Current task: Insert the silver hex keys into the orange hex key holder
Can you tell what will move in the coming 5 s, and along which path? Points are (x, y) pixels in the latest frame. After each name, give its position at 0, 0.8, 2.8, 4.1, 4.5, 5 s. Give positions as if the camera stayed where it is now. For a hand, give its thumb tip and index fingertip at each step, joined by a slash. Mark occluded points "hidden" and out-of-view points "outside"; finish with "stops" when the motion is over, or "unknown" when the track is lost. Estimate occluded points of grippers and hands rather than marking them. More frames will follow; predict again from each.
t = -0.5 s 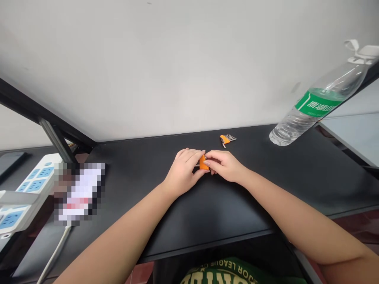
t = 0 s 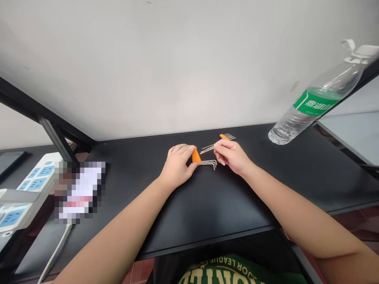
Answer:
left hand: (199, 161)/(198, 150) (199, 159)/(196, 148) (197, 160)/(196, 148) (198, 159)/(197, 146) (198, 160)/(197, 146) (192, 158)/(194, 145)
right hand: (214, 144)/(217, 153) (218, 154)/(225, 160) (231, 157)/(232, 157) (219, 152)/(215, 154) (223, 159)/(224, 159) (214, 165)/(214, 166)

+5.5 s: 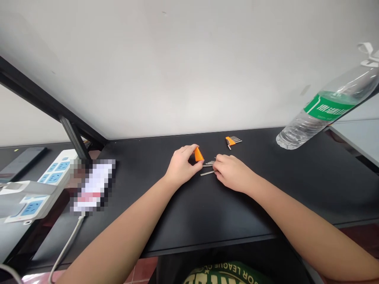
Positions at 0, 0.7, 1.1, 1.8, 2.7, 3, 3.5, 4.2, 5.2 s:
orange hex key holder: (198, 155) (200, 157) (206, 162) (199, 156) (199, 154) (201, 156) (207, 163) (198, 157) (199, 157)
silver hex key: (208, 173) (213, 161) (213, 166) hidden hidden hidden hidden hidden hidden
silver hex key: (208, 166) (208, 166) (208, 166) (208, 166) (212, 158) (212, 158) (212, 166) hidden hidden
left hand: (200, 160)/(200, 149) (201, 162)/(203, 151) (206, 165)/(208, 157) (200, 162)/(201, 147) (199, 159)/(202, 147) (199, 160)/(203, 149) (208, 166)/(211, 158) (198, 162)/(202, 148) (199, 162)/(203, 149)
right hand: (218, 172)/(218, 174) (225, 163)/(223, 167) (215, 168)/(211, 169) (220, 168)/(220, 171) (222, 162)/(221, 164) (221, 160)/(221, 165) (208, 165)/(216, 167) (220, 165)/(220, 166) (225, 170)/(225, 173)

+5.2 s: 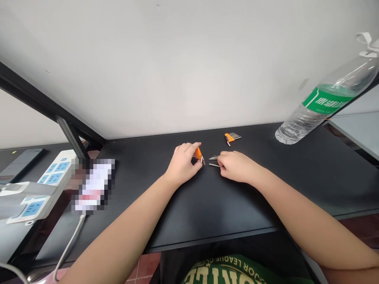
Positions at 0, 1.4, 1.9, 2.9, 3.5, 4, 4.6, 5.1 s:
orange hex key holder: (198, 154) (204, 160) (202, 159) (202, 158) (208, 166) (206, 164) (202, 159) (202, 159)
left hand: (198, 159)/(202, 146) (204, 165)/(208, 155) (201, 163)/(206, 151) (201, 162)/(207, 150) (205, 166)/(213, 156) (206, 167)/(210, 157) (201, 163)/(207, 149) (202, 163)/(208, 149)
right hand: (224, 166)/(225, 170) (207, 163)/(211, 165) (219, 163)/(221, 165) (221, 166)/(219, 166) (214, 163)/(217, 164) (208, 162)/(213, 163) (224, 159)/(223, 160) (225, 163)/(225, 165)

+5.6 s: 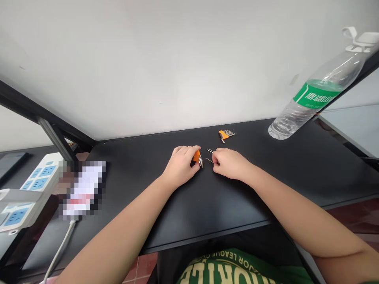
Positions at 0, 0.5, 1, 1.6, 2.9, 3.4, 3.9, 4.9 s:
small silver hex key: (210, 151) hidden hidden hidden (210, 155) (209, 154) (207, 158) (205, 158)
right hand: (218, 165)/(219, 166) (214, 162)/(213, 161) (212, 161)/(213, 162) (205, 154)/(209, 156) (218, 156)/(217, 160) (216, 163)/(216, 162) (215, 165)/(212, 163) (205, 156)/(207, 156)

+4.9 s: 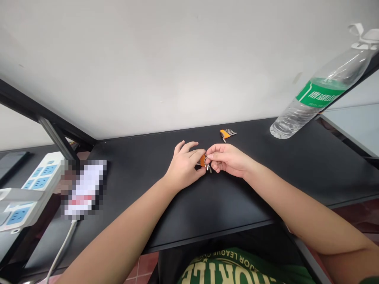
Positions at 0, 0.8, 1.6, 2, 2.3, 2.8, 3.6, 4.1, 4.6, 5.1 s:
orange hex key holder: (203, 160) (200, 158) (201, 158) (202, 159) (202, 159) (204, 162) (203, 162) (205, 159) (196, 155) (198, 158)
left hand: (202, 164)/(207, 154) (201, 162)/(205, 152) (201, 162)/(207, 152) (202, 163)/(206, 152) (203, 163)/(207, 153) (204, 166)/(208, 155) (203, 165)/(207, 156) (206, 166)/(209, 152) (199, 160)/(198, 147) (201, 162)/(199, 150)
right hand: (206, 155)/(208, 156) (219, 157)/(221, 157) (216, 163)/(214, 162) (216, 162)/(216, 162) (215, 161)/(216, 162) (208, 157)/(211, 156) (205, 161)/(208, 163) (203, 159)/(212, 163) (204, 162)/(207, 163) (204, 164)/(204, 161)

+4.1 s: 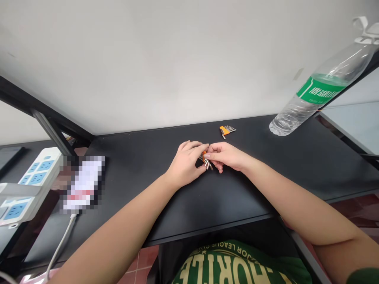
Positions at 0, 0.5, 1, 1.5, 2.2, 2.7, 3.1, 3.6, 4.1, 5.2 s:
orange hex key holder: (204, 155) (196, 151) (197, 154) (191, 149) (184, 140) stops
hex key set in orange holder: (224, 130) (224, 130) (224, 130) (224, 131) (202, 160) (206, 156) (208, 158) (209, 159) (210, 156) (201, 154)
left hand: (205, 162)/(208, 148) (198, 156)/(198, 143) (200, 159)/(199, 146) (193, 152)/(192, 140) (199, 159)/(203, 157) (200, 161)/(206, 152) (196, 155)/(201, 155) (202, 157)/(202, 160) (199, 150)/(195, 147) (202, 149)/(198, 146)
right hand: (203, 154)/(212, 159) (203, 158)/(206, 159) (203, 160)/(203, 157) (228, 136)/(223, 131) (211, 164)/(207, 159) (212, 165)/(214, 168) (210, 163)/(212, 155) (209, 165)/(208, 156) (205, 151)/(210, 152) (201, 156)/(195, 144)

